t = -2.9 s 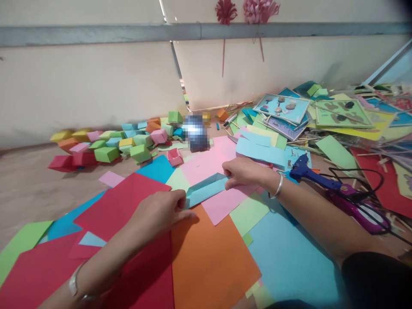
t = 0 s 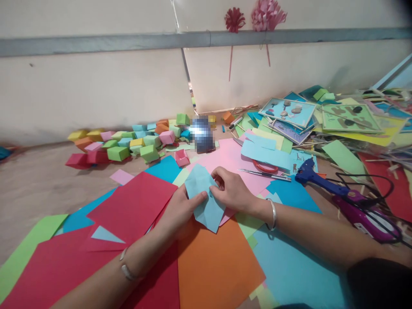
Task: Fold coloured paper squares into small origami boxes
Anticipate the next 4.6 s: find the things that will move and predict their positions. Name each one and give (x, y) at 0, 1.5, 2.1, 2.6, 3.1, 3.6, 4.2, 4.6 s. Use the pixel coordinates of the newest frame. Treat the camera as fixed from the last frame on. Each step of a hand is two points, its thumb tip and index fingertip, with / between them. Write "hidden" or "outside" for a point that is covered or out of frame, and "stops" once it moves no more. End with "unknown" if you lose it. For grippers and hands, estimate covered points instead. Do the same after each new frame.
light blue creased origami paper: (206, 197) (204, 212) (210, 196) (208, 202) (208, 201) (209, 203) (207, 202) (210, 206)
left hand: (212, 190)/(206, 185) (204, 194)/(210, 194) (208, 191)/(201, 184) (207, 191)/(205, 190) (205, 186)/(201, 181) (202, 184)/(204, 188) (202, 190)/(202, 187) (207, 192)/(205, 192)
right hand: (214, 187)/(213, 182) (212, 197)/(211, 195) (217, 183)/(216, 186) (216, 188)/(217, 191) (214, 187)/(211, 187) (212, 187)/(214, 188) stops

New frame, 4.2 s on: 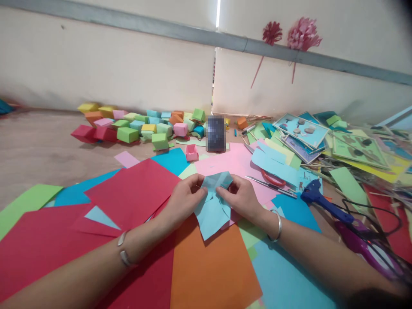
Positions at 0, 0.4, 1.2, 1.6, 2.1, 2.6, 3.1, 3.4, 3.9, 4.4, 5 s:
light blue creased origami paper: (214, 203) (217, 208) (213, 210) (220, 205) (220, 210) (221, 209) (221, 205) (220, 206) (223, 205) (222, 201) (217, 201)
left hand: (212, 190)/(212, 187) (217, 193)/(214, 193) (210, 192)/(213, 192) (216, 186)/(214, 186) (219, 194)/(215, 194) (218, 194)/(216, 195) (219, 193)/(217, 194) (218, 192)/(215, 196) (219, 191)/(219, 195) (214, 185)/(212, 193) (211, 191)/(211, 187)

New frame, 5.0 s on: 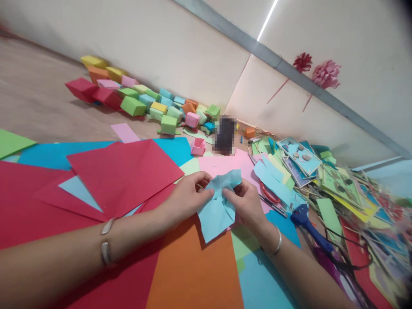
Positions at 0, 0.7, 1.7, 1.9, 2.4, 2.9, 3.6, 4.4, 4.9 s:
light blue creased origami paper: (218, 204) (215, 208) (226, 206) (226, 205) (227, 203) (231, 203) (222, 212) (228, 215) (229, 214)
left hand: (216, 192)/(215, 188) (211, 194)/(219, 194) (216, 197)/(215, 204) (218, 197)/(217, 206) (218, 195)/(220, 204) (230, 205)/(228, 210) (225, 193)/(222, 196) stops
right hand: (223, 191)/(226, 190) (218, 195)/(223, 197) (226, 197)/(228, 198) (228, 199)/(229, 198) (230, 199)/(228, 193) (229, 195)/(228, 195) (224, 196)/(225, 193) (221, 198)/(223, 193) (221, 197)/(227, 194)

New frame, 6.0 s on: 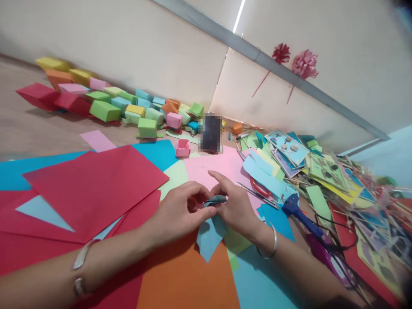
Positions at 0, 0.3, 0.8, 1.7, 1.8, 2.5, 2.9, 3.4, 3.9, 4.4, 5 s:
light blue creased origami paper: (211, 227) (204, 227) (207, 222) (204, 231) (204, 231) (207, 236) (209, 235) (206, 237) (203, 235) (202, 235) (205, 229)
left hand: (214, 205)/(209, 204) (201, 196)/(201, 201) (202, 197)/(199, 202) (199, 201)/(204, 205) (198, 202)/(202, 206) (198, 207)/(200, 207) (207, 205)/(202, 205) (205, 206)/(205, 203) (195, 203)/(196, 215) (195, 201)/(192, 209) (204, 203)/(200, 210)
right hand: (213, 203)/(206, 173) (205, 203)/(200, 171) (212, 198)/(206, 193) (212, 203)/(207, 209) (212, 203)/(207, 208) (218, 202)/(209, 209) (213, 200)/(212, 212) (211, 206)/(212, 210) (215, 206)/(213, 214) stops

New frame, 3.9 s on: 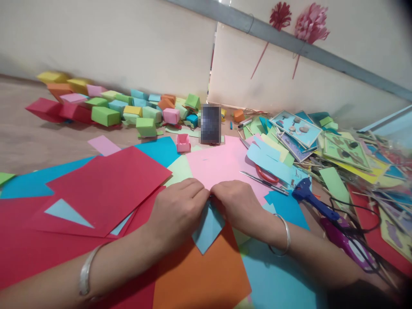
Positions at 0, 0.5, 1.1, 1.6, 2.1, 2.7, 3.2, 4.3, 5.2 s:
light blue creased origami paper: (209, 225) (209, 225) (210, 220) (207, 224) (201, 185) (207, 172) (205, 171) (210, 184) (205, 182)
left hand: (197, 195)/(201, 206) (199, 193)/(198, 201) (207, 195)/(204, 202) (211, 166)/(229, 194) (203, 169)/(214, 177) (202, 182)/(195, 191) (204, 176)/(194, 189) (202, 188)/(212, 182) (200, 187)/(205, 183)
right hand: (219, 197)/(218, 204) (212, 195)/(219, 204) (215, 195)/(218, 205) (216, 186)/(216, 196) (219, 182)/(215, 179) (214, 184)/(221, 186) (210, 185)/(219, 189) (216, 186)/(213, 190) (214, 186)/(212, 194)

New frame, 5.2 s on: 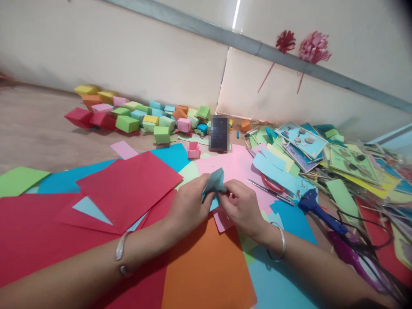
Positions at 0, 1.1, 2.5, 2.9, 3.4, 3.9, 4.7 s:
light blue creased origami paper: (214, 187) (214, 191) (221, 191) (222, 194) (222, 198) (220, 200) (221, 190)
left hand: (210, 192)/(214, 188) (208, 194)/(218, 197) (217, 192)/(217, 191) (214, 185)/(218, 183) (221, 193)/(219, 194) (218, 192)/(217, 195) (219, 193)/(216, 196)
right hand: (222, 191)/(220, 199) (216, 192)/(226, 189) (227, 193)/(222, 191) (229, 190)/(223, 189) (224, 191)/(221, 192) (222, 192)/(220, 196) (228, 187)/(221, 189)

